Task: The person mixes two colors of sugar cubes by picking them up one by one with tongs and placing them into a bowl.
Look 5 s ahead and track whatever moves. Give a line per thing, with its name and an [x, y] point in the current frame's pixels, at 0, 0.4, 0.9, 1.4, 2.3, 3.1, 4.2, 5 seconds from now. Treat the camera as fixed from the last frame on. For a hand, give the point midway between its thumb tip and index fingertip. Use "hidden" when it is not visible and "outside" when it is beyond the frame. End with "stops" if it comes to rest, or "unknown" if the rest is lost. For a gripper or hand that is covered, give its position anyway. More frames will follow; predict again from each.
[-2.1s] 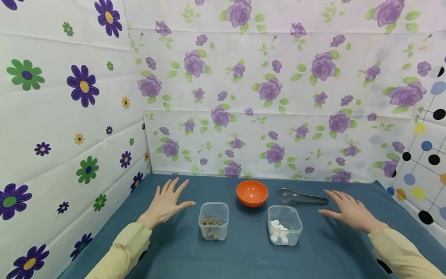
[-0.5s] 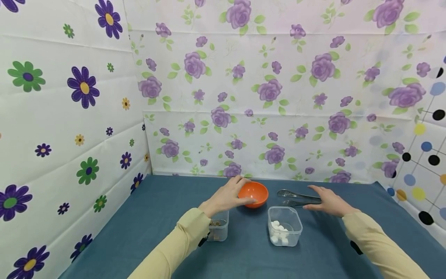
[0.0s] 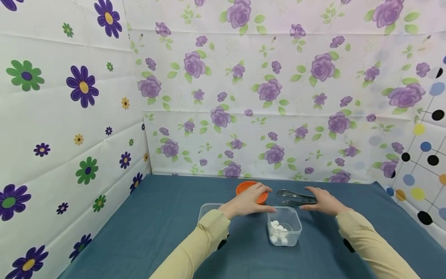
metal tongs: [300, 198] [300, 198] [300, 198] [300, 198] [302, 197] [308, 192] [310, 193] [303, 207]
left hand: [270, 199] [277, 207] [279, 214] [277, 215] stops

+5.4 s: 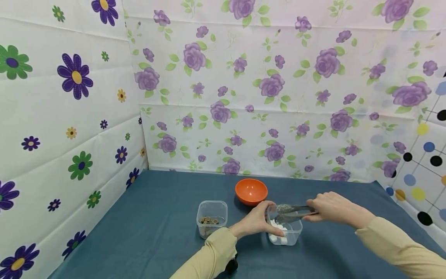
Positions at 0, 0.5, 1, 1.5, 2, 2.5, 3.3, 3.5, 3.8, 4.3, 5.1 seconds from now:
metal tongs: [300, 212] [295, 211] [294, 212] [295, 212] [299, 210] [306, 206] [311, 198] [310, 193] [301, 188] [291, 184] [284, 187]
white sugar cube: hidden hidden hidden hidden [279, 216] [283, 213] [287, 203] [285, 197] [277, 191] [267, 189] [253, 200]
right hand: [304, 215] [300, 214] [297, 214] [298, 213] [307, 212] [313, 210] [318, 203] [314, 199] [306, 193] [294, 189] [287, 192]

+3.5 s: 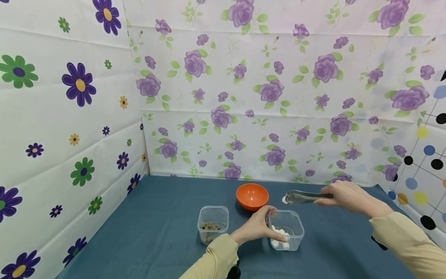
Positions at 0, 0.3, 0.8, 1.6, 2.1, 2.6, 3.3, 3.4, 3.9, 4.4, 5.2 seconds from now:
metal tongs: [311, 197] [302, 191] [292, 188] [285, 191] [296, 191] [307, 197] [305, 212] [303, 213] [299, 219] stops
white sugar cube: [284, 200] [276, 194] [267, 192] [254, 203] stops
right hand: [315, 202] [307, 197] [295, 193] [288, 196] [298, 196] [312, 202] [310, 214] [309, 215] [301, 220] stops

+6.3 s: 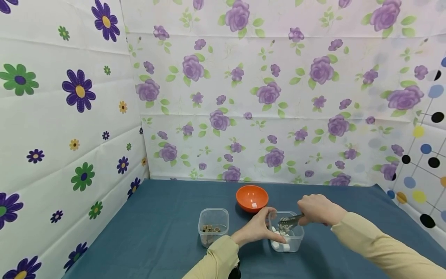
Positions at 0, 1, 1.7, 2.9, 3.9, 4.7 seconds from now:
metal tongs: [296, 220] [297, 220] [305, 218] [292, 192] [284, 193] [301, 197]
white sugar cube: hidden hidden hidden [270, 194] [247, 201] [247, 201]
right hand: [299, 221] [301, 221] [312, 221] [294, 197] [286, 198] [303, 203]

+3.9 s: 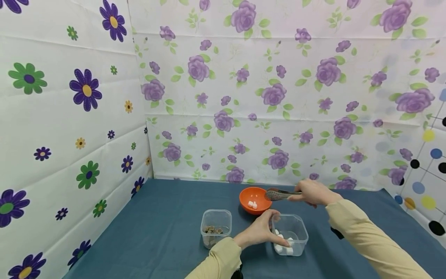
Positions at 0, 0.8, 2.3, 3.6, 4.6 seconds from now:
metal tongs: [289, 195] [305, 200] [300, 225] [296, 224] [295, 224]
right hand: [290, 200] [308, 207] [307, 229] [302, 227] [299, 225]

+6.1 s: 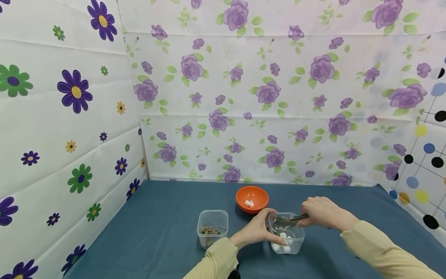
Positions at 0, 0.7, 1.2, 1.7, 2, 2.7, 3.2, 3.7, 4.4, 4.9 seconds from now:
metal tongs: [293, 221] [301, 220] [307, 212] [307, 202] [305, 200] [289, 192] [284, 194] [291, 192] [305, 203] [305, 216]
white sugar cube: hidden [280, 226] [283, 216] [282, 205] [280, 202] [265, 194] [254, 203] stops
right hand: [298, 223] [311, 222] [314, 217] [313, 209] [312, 207] [292, 198] [286, 200] [292, 198] [310, 210] [313, 219]

